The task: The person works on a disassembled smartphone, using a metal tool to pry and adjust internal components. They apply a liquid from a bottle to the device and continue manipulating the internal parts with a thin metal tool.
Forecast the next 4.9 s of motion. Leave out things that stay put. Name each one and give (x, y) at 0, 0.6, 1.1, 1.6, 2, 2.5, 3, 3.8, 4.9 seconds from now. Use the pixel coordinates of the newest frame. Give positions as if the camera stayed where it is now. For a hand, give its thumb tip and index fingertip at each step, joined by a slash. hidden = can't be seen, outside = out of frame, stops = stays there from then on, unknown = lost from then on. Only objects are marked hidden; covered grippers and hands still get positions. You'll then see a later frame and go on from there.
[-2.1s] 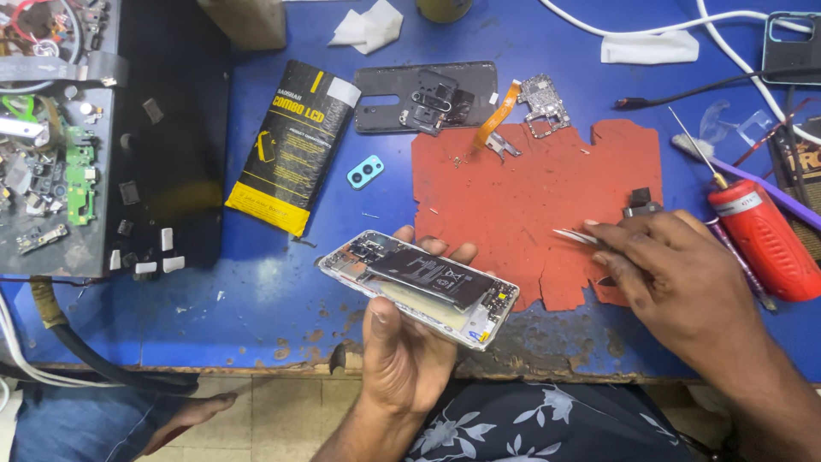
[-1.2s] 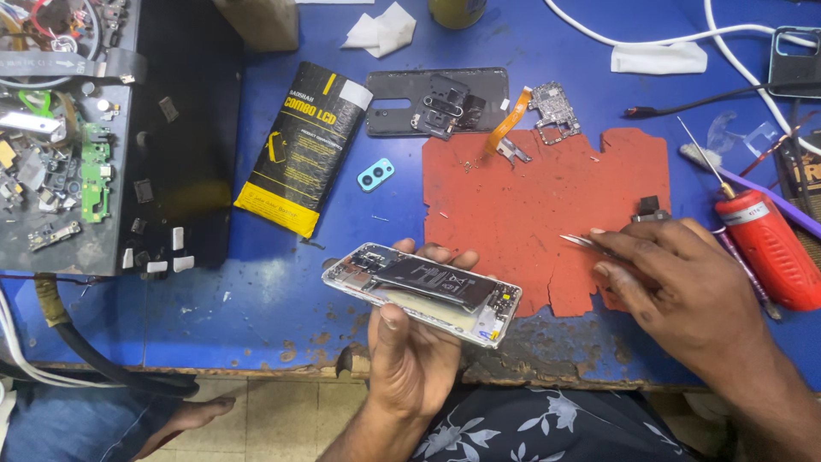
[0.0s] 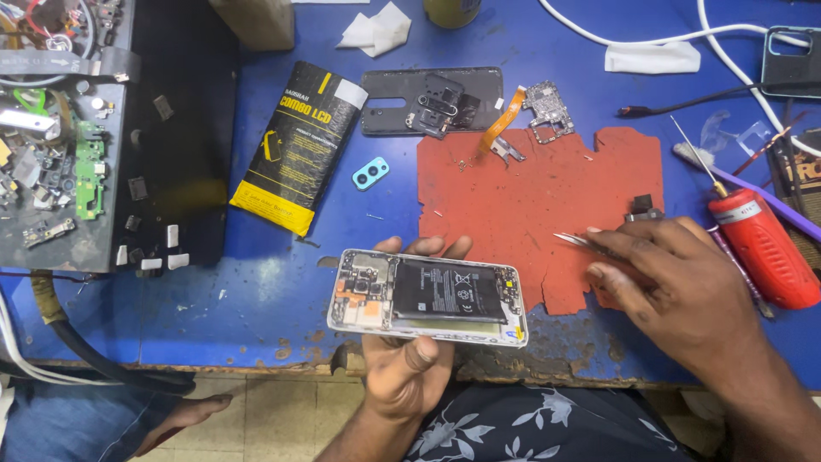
metal tweezers: (579, 240) (579, 242) (577, 244) (575, 244) (583, 248) (646, 230) (589, 345) (472, 330) (506, 320)
left hand: (427, 343)/(395, 240) (457, 355)/(400, 248) (468, 333)/(400, 247) (446, 329)/(401, 245) (455, 331)/(401, 251) (452, 326)/(404, 251) (465, 330)/(408, 254) (467, 327)/(407, 256) (438, 327)/(394, 257)
right hand: (599, 275)/(599, 233) (597, 281)/(597, 236) (595, 282)/(594, 238) (591, 282)/(594, 240) (607, 271)/(605, 242) (639, 251)/(641, 223) (570, 353)/(595, 334) (478, 364)/(495, 351) (511, 355)/(528, 344)

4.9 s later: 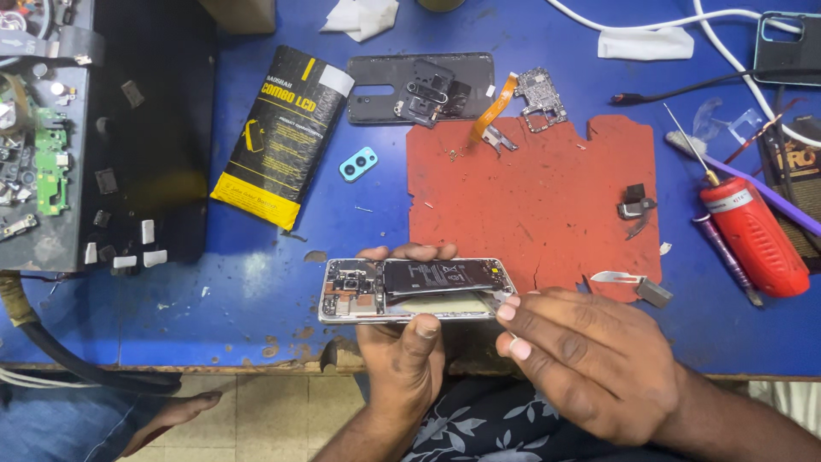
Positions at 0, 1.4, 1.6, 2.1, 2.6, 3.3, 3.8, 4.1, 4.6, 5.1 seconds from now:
opened smartphone with black battery: (417, 290) (345, 253) (348, 249) (359, 258) (358, 255) (385, 256) (376, 261) (385, 257) (409, 285) (401, 286)
metal tweezers: (500, 312) (551, 241) (551, 241) (551, 241) (551, 241) (551, 241) (551, 241) (551, 241) hidden hidden
yellow spray can: (440, 5) outside (507, 176) (584, 181) (585, 178) (480, 60) outside stops
left hand: (430, 320)/(384, 248) (329, 280)/(313, 211) (339, 279)/(317, 211) (362, 288)/(346, 218) (360, 284)/(343, 217) (391, 284)/(347, 215) (380, 300)/(337, 211) (381, 287)/(352, 215) (430, 314)/(383, 237) (427, 314)/(381, 240)
right hand: (506, 347)/(523, 336) outside (488, 218)/(405, 230) (502, 249)/(411, 284) (511, 243)/(421, 281) unknown

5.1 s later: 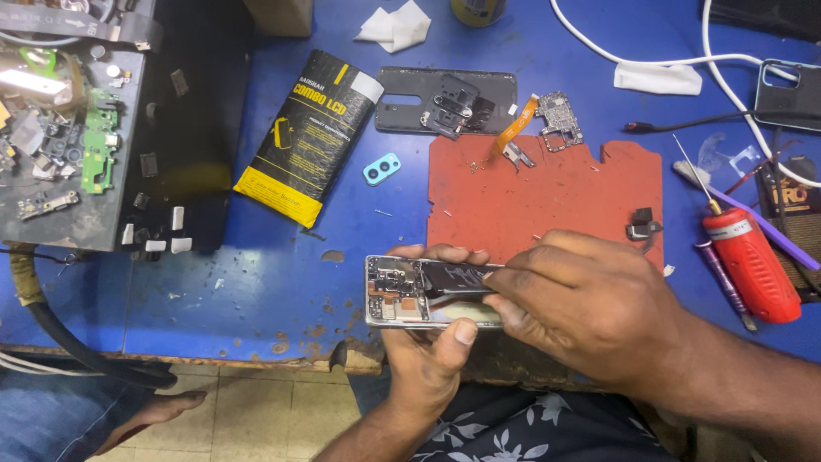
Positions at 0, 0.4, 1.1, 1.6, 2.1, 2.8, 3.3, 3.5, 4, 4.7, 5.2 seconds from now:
left hand: (468, 321)/(418, 248) (470, 323)/(419, 250) (471, 325)/(419, 250) (475, 324)/(422, 250) (477, 325)/(423, 250) (475, 327)/(422, 251) (480, 329)/(426, 252) (479, 330)/(426, 252) (481, 328)/(428, 252) (497, 325)/(417, 243) (498, 331)/(418, 248)
right hand: (496, 308)/(497, 280) (496, 308)/(498, 278) (492, 306)/(499, 277) (498, 303)/(504, 281) (501, 302)/(506, 280) (503, 303)/(506, 279) (508, 302)/(512, 280) (509, 302)/(512, 280) (511, 301)/(513, 277) (504, 315)/(496, 284) (503, 310)/(507, 290)

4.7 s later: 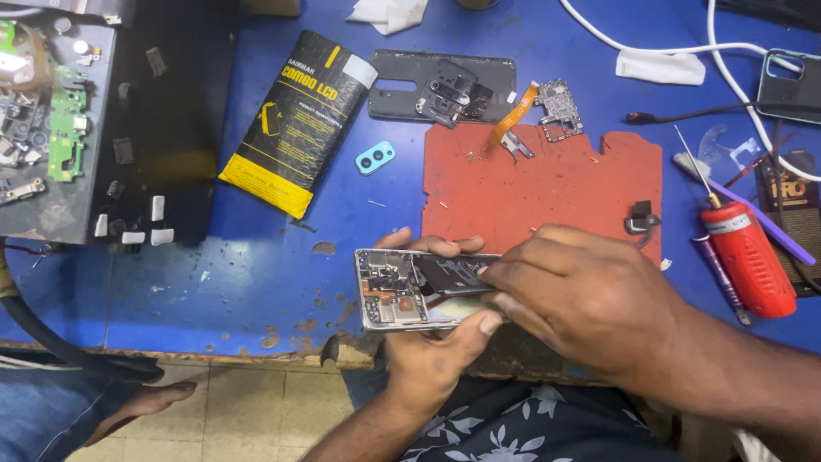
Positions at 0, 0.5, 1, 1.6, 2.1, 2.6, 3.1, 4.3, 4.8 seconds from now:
opened smartphone with black battery: (437, 289) (434, 297) (431, 296) (458, 298) (466, 308) (457, 287) (475, 306) (482, 299) (494, 317)
metal tweezers: hidden hidden hidden (579, 248) (579, 248) (633, 248) (634, 319) (603, 223) (603, 223)
small rectangular razor blade: hidden hidden hidden hidden hidden hidden hidden (671, 315) (602, 301)
left hand: (489, 319)/(407, 234) (491, 325)/(408, 239) (490, 324)/(405, 238) (492, 374)/(415, 239) (502, 379)/(415, 243) (321, 301)/(423, 226) (364, 286)/(449, 253) (371, 277)/(448, 246) (393, 291)/(479, 261)
right hand: (497, 309)/(489, 277) (496, 304)/(501, 283) (492, 303)/(498, 281) (537, 340)/(535, 302) (639, 276)/(648, 236) (636, 268)/(645, 248) (564, 303)/(578, 290) (674, 328)/(684, 300) (559, 310)/(556, 293)

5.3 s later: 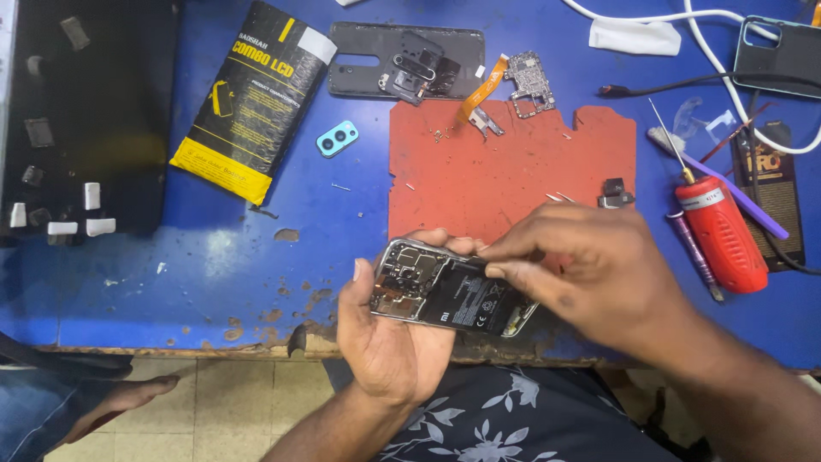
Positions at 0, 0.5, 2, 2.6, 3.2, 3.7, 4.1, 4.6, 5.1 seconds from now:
opened smartphone with black battery: (452, 290) (456, 295) (443, 296) (444, 295) (446, 295) (427, 280) (433, 294) (430, 294) (426, 284)
small rectangular razor blade: (478, 261) (476, 269) (469, 277) (469, 278) (467, 277) (486, 258) (489, 275) (487, 281) (484, 264)
left hand: (354, 261)/(435, 235) (354, 259)/(432, 244) (344, 268)/(423, 258) (344, 267)/(423, 262) (341, 263)/(420, 256) (322, 259)/(396, 234) (327, 269)/(397, 255) (326, 268)/(394, 265) (321, 265)/(387, 253)
right hand: (502, 272)/(492, 253) (502, 277)/(490, 271) (493, 292)/(484, 282) (495, 295)/(485, 287) (491, 288)/(481, 281) (503, 279)/(497, 260) (508, 292)/(498, 280) (512, 296)/(503, 292) (510, 286)/(501, 270)

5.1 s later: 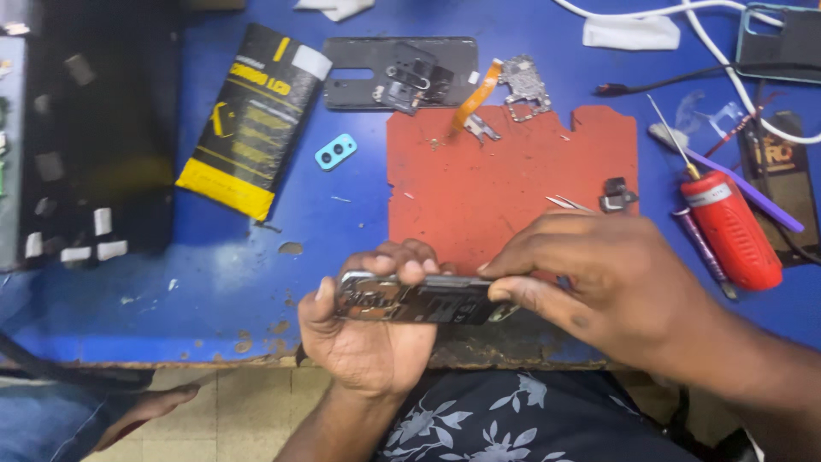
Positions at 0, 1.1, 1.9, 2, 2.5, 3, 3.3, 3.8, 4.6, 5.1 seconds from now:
opened smartphone with black battery: (425, 299) (434, 315) (432, 301) (426, 305) (435, 303) (444, 297) (443, 299) (455, 323) (537, 286) (565, 320)
metal tweezers: (572, 205) (572, 205) (572, 205) (572, 205) (572, 205) (647, 252) (584, 288) (577, 306) (647, 264) (666, 253)
small rectangular razor blade: (481, 277) (465, 295) (479, 272) (553, 210) (585, 222) (574, 199) stops
left hand: (321, 284)/(384, 270) (347, 296)/(420, 287) (334, 285)/(406, 268) (320, 287)/(391, 271) (329, 285)/(399, 271) (349, 279)/(424, 257) (350, 282)/(423, 259) (372, 303)/(453, 297) (501, 286)/(553, 269) (539, 325)/(581, 296)
right hand: (507, 298)/(498, 282) (485, 313)/(476, 300) (513, 267)/(508, 251) (562, 217)/(551, 207) (606, 228)/(613, 209) (648, 241)/(679, 222) (572, 296)/(608, 268) (583, 309)/(576, 294) (631, 279)/(632, 261) (647, 269)/(641, 268)

